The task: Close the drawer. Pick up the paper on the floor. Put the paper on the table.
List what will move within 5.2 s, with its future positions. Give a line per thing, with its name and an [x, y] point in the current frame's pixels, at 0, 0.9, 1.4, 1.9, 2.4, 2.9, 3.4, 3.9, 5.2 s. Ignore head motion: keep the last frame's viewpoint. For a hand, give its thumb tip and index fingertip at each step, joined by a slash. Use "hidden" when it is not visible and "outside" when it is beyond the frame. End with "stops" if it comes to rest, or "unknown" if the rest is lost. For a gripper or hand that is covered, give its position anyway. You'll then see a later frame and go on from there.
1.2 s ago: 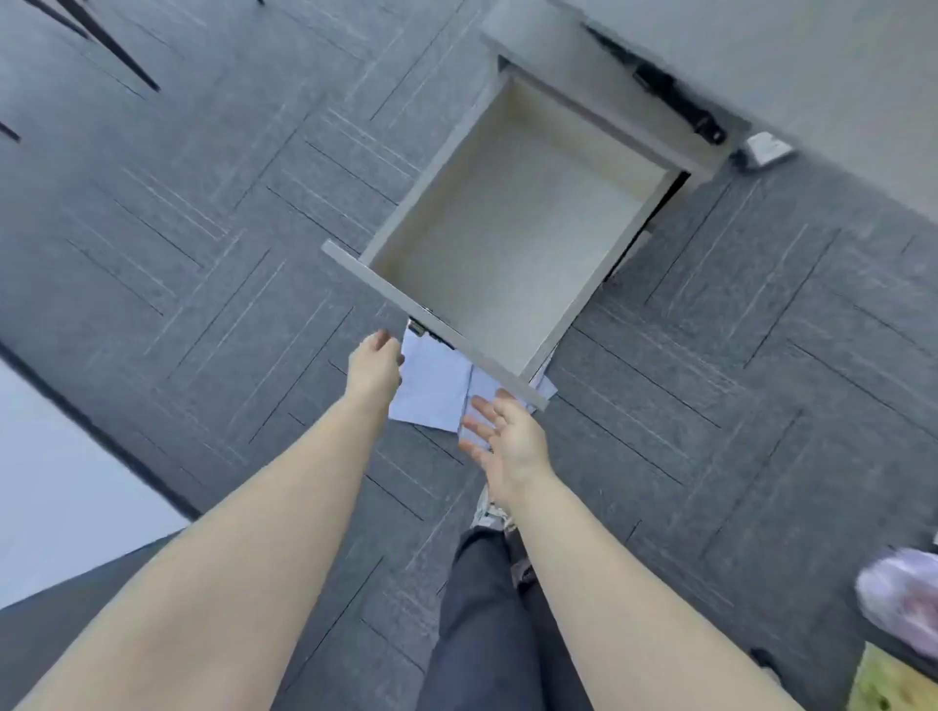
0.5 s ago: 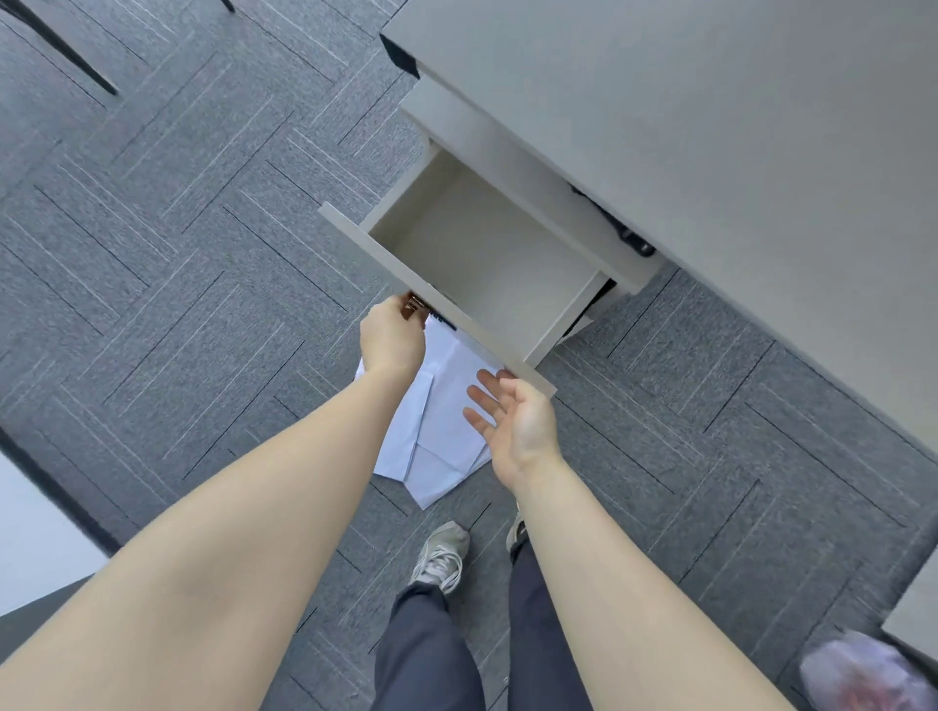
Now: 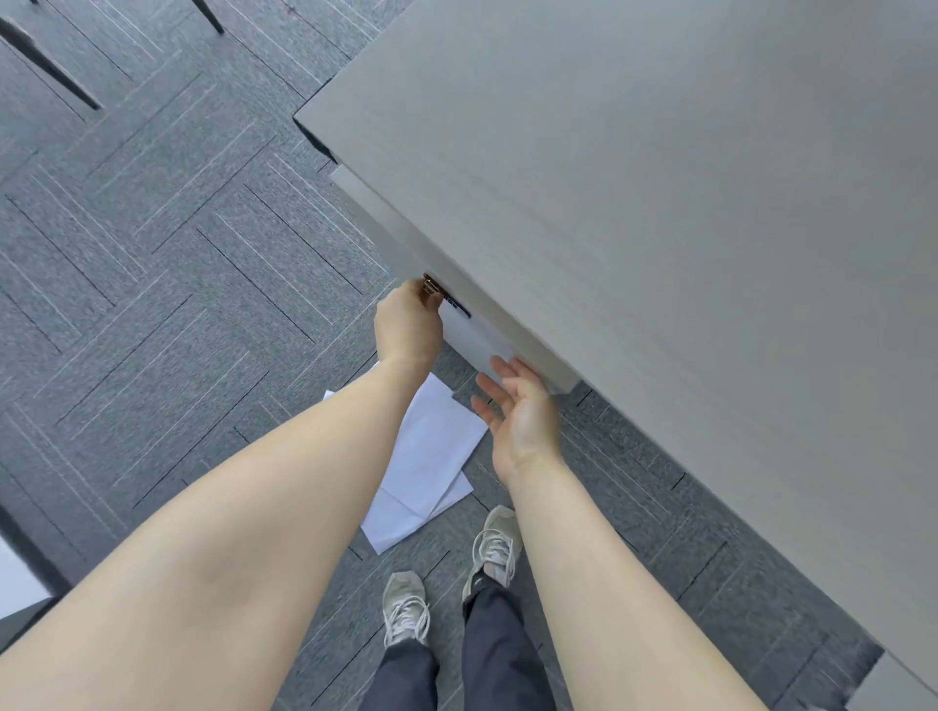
stack of white paper sheets: [425, 457] [425, 457] [425, 457] [396, 449] [396, 439] [389, 437] [331, 367] hidden [642, 8]
left hand: [432, 293]/[432, 301] [376, 319]/[382, 344] [289, 468]/[286, 471] [333, 454]/[308, 442] [351, 425]/[338, 405] [364, 442]/[365, 432] [270, 421]/[265, 416] unknown
right hand: [505, 385]/[505, 357] [476, 401]/[490, 376] [397, 503]/[398, 492] [425, 489]/[446, 505] [423, 464]/[443, 478] [393, 453]/[399, 456] [316, 432]/[347, 422] unknown

